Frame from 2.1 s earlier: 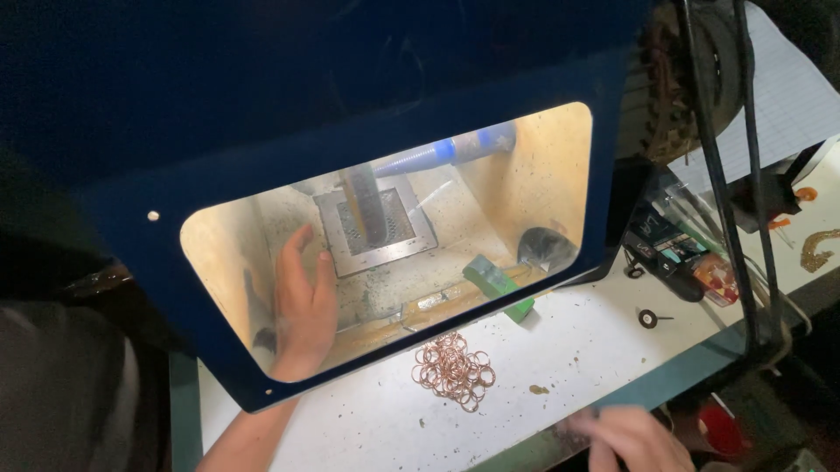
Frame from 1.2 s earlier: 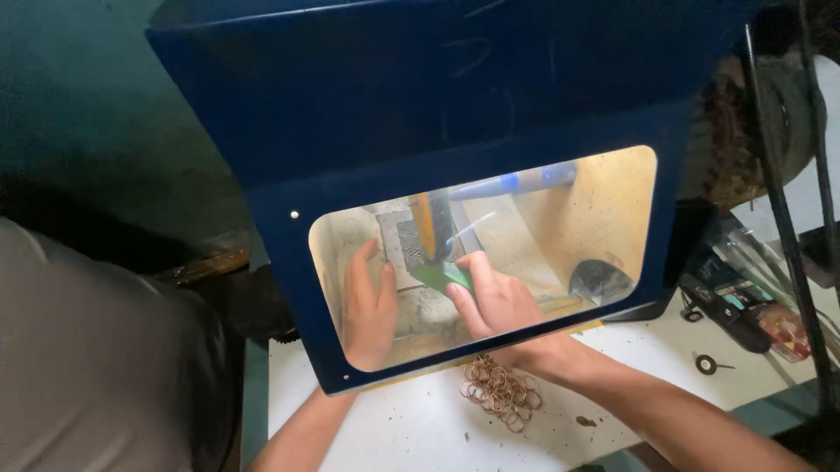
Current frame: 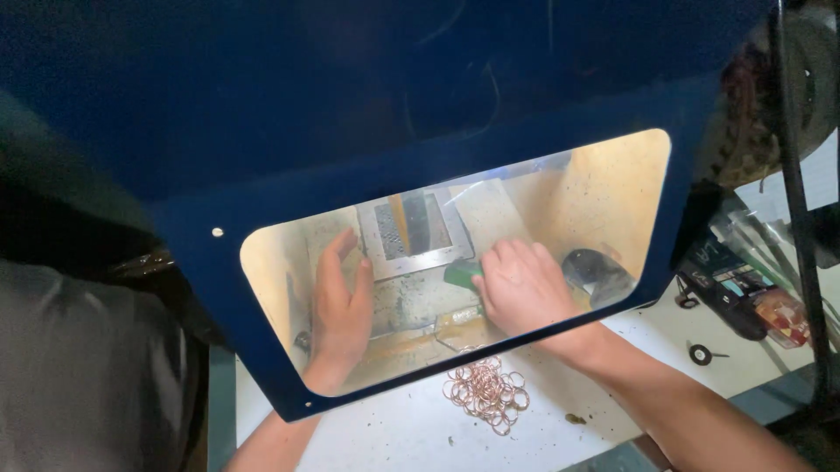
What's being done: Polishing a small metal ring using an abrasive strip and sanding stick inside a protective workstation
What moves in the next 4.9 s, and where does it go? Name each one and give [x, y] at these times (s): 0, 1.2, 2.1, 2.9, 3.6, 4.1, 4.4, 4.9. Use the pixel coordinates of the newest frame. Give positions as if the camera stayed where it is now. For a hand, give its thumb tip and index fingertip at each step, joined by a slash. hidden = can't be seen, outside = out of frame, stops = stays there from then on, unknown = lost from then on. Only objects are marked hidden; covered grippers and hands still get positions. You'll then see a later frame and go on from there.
green polishing compound bar: [470, 275] hidden [496, 262] stops
small metal ring (chain link): hidden [429, 302] [409, 259] [405, 268] [406, 255] [404, 265] [417, 261] [411, 265]
left hand: [364, 265]/[350, 237] [396, 272]/[406, 266] [407, 263]/[394, 253] [409, 282]/[384, 241] [409, 259]/[389, 255] [407, 277]/[386, 239] [416, 271]/[392, 245] [407, 256]/[387, 240]
right hand: [480, 280]/[490, 271] [432, 305]/[431, 294] [415, 259]/[415, 261] [406, 278]/[408, 278] [412, 260]/[411, 261] [409, 271]/[410, 274] [423, 273]/[423, 264] [406, 263]/[409, 259]

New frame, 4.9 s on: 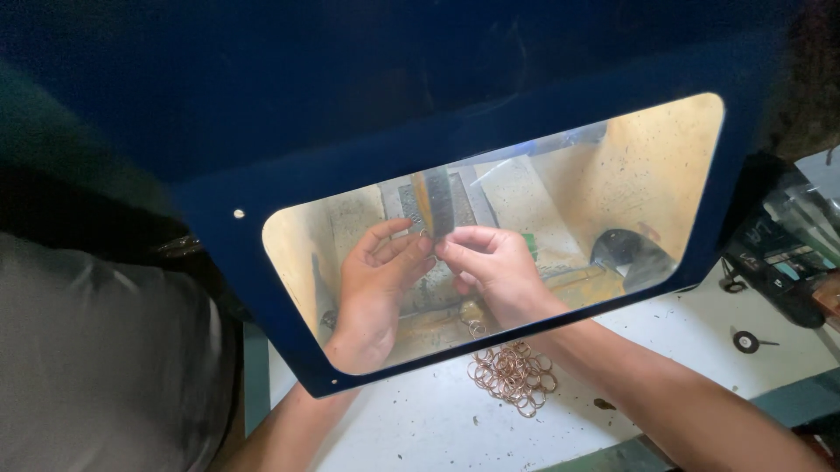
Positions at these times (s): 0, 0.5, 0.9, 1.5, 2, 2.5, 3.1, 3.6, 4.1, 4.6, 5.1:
small metal ring (chain link): [434, 248] [440, 256] [441, 252] [435, 243] [439, 253] [433, 244] [439, 258] [432, 241] [440, 260] [433, 243] [438, 267]
left hand: [431, 239]/[411, 223] [444, 270]/[431, 244] [438, 258]/[432, 247] [428, 245]/[417, 230] [433, 256]/[426, 247] [429, 241]/[413, 225] [435, 261]/[429, 251] [424, 235]/[415, 227] [429, 267]/[431, 262] [426, 239]/[417, 224] [440, 274]/[434, 255]
right hand: [430, 246]/[433, 242] [443, 269]/[440, 259] [448, 254]/[441, 254] [436, 248]/[434, 240] [446, 253]/[436, 250] [433, 239]/[429, 238] [446, 257]/[437, 255] [436, 242]/[427, 239] [451, 262]/[433, 265] [434, 243]/[427, 238] [445, 269]/[436, 262]

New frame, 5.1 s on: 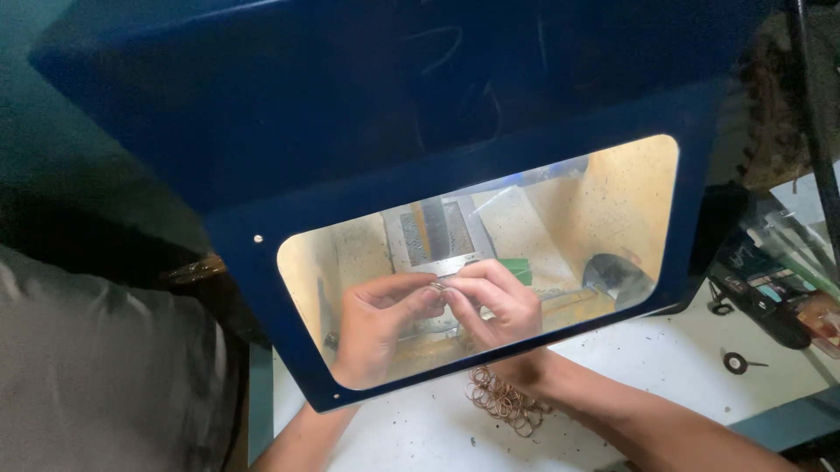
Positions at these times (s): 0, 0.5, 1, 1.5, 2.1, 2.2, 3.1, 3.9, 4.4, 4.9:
small metal ring (chain link): [437, 286] [438, 268] [431, 269] [428, 262] [441, 269] [441, 267] [439, 278] [430, 270] [440, 285] [438, 270]
left hand: [440, 292]/[434, 275] [428, 276]/[421, 254] [425, 261]/[410, 243] [418, 268]/[409, 254] [441, 277]/[426, 266] [438, 269]/[423, 257] [436, 289]/[422, 246] [426, 267]/[412, 246] [438, 299]/[431, 280] [434, 267]/[417, 248]
right hand: [444, 287]/[435, 280] [441, 278]/[436, 286] [435, 261]/[434, 270] [425, 266]/[428, 278] [444, 276]/[440, 276] [443, 267]/[439, 265] [448, 274]/[439, 282] [427, 273]/[428, 264] [446, 294]/[438, 288] [444, 268]/[437, 265]

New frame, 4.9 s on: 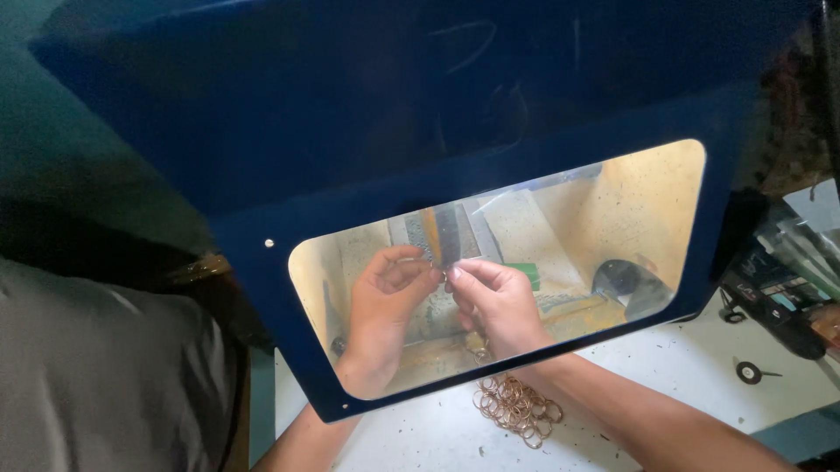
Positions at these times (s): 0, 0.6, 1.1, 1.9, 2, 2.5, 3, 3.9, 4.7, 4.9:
small metal ring (chain link): [444, 274] [446, 285] [446, 270] [439, 268] [440, 271] [453, 289] [443, 272] [443, 274] [443, 290] [441, 287]
left hand: [440, 272]/[422, 251] [452, 297]/[435, 272] [446, 279]/[435, 261] [441, 274]/[433, 257] [445, 283]/[434, 267] [455, 305]/[451, 284] [442, 285]/[434, 262] [438, 275]/[416, 226] [444, 297]/[441, 255] [437, 294]/[424, 244]
right hand: [449, 273]/[441, 269] [446, 292]/[443, 282] [447, 273]/[437, 273] [441, 271]/[436, 274] [440, 281]/[432, 279] [455, 295]/[446, 293] [440, 277]/[432, 277] [439, 273]/[437, 277] [440, 294]/[433, 294] [444, 293]/[440, 290]

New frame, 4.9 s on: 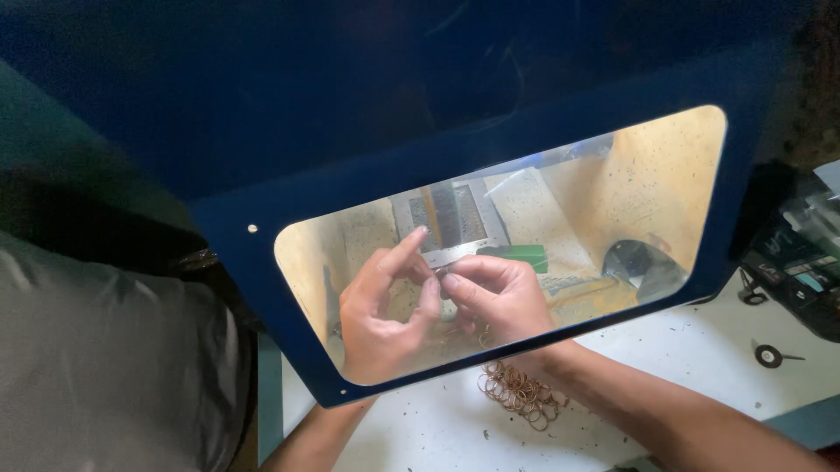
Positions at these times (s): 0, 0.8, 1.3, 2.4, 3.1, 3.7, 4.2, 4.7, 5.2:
small metal ring (chain link): [440, 273] [431, 256] [448, 264] [435, 254] [443, 259] [441, 265] [448, 256] stops
left hand: [434, 280]/[419, 228] [431, 264]/[426, 241] [457, 278]/[450, 261] [428, 253]/[419, 236] [436, 259]/[430, 247] [438, 274]/[430, 253] [440, 262]/[433, 253] [441, 269]/[435, 252] [432, 257]/[424, 244]
right hand: [444, 279]/[440, 275] [436, 261]/[430, 255] [449, 268]/[453, 263] [434, 256]/[432, 251] [448, 269]/[437, 259] [442, 278]/[436, 267] [456, 257]/[442, 256] [443, 270]/[437, 264] [442, 257]/[436, 258]

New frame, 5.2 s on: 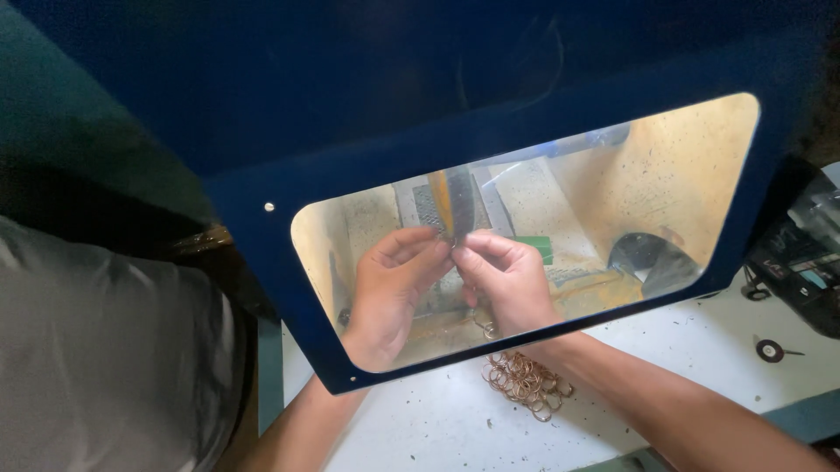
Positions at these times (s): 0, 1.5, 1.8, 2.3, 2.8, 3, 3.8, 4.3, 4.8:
left hand: [446, 246]/[436, 233] [452, 256]/[445, 243] [452, 245]/[444, 237] [454, 254]/[449, 241] [448, 237]/[433, 234] [452, 237]/[434, 234] [464, 268]/[442, 252] [458, 267]/[449, 252] [452, 244]/[418, 239]
right hand: [454, 246]/[448, 246] [460, 254]/[452, 251] [460, 243]/[451, 244] [458, 261]/[460, 251] [448, 246]/[451, 243] [447, 242]/[449, 241] [447, 262]/[456, 255] [463, 255]/[467, 247] [461, 243]/[457, 241]

